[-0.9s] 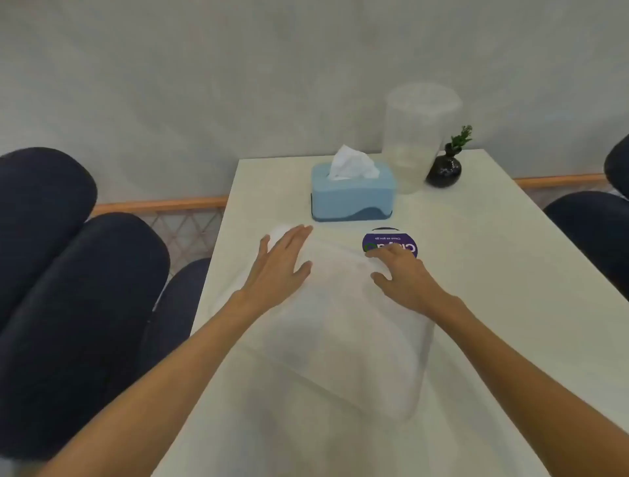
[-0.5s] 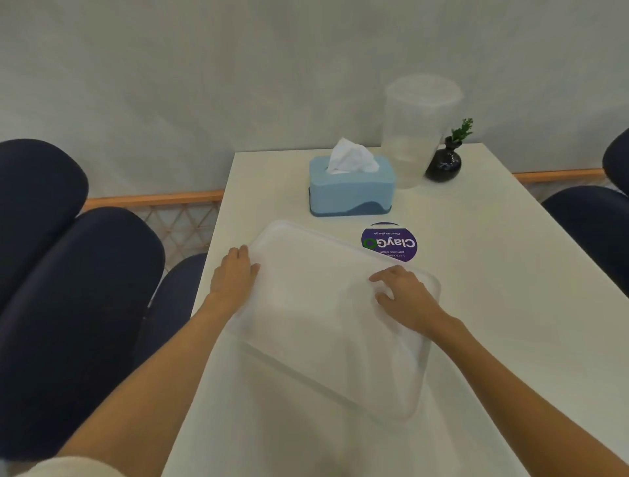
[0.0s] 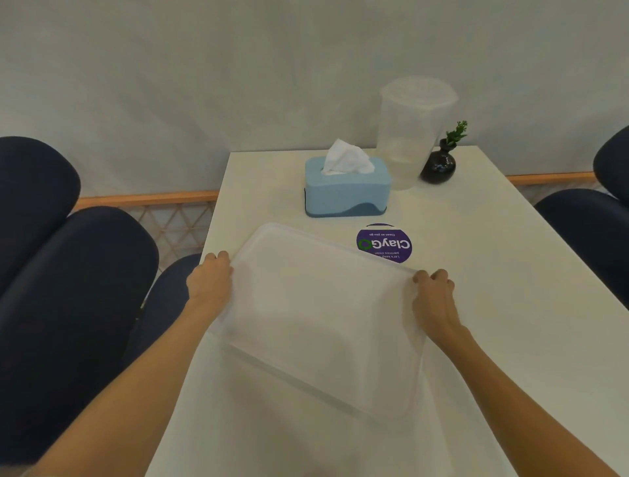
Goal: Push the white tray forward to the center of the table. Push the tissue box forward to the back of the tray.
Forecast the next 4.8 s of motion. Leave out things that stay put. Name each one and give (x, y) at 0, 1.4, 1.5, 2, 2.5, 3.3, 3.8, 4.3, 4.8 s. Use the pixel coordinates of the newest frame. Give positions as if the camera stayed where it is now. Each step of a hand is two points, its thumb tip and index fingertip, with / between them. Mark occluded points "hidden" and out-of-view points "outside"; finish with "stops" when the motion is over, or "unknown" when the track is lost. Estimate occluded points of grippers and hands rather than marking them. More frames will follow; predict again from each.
white plastic tray: (319, 315) (306, 273) (306, 272) (306, 273) (306, 273) (296, 287) stops
light blue tissue box: (347, 186) (347, 186) (347, 186) (347, 186) (347, 186) (350, 182) (319, 170) (279, 170) (267, 158)
left hand: (228, 266)/(220, 264) (197, 270)/(196, 274) (197, 271)/(195, 275) (196, 276)/(195, 277) (201, 255)/(196, 252) (318, 176)/(310, 185) (286, 169)/(280, 178) (247, 165)/(246, 172) (242, 150)/(242, 161)
right hand: (429, 295)/(421, 280) (391, 253)/(383, 256) (391, 251)/(383, 251) (389, 248)/(385, 244) (390, 242)/(390, 236) (382, 169)/(382, 173) (346, 158)/(350, 157) (305, 161)/(311, 161) (292, 148)/(299, 150)

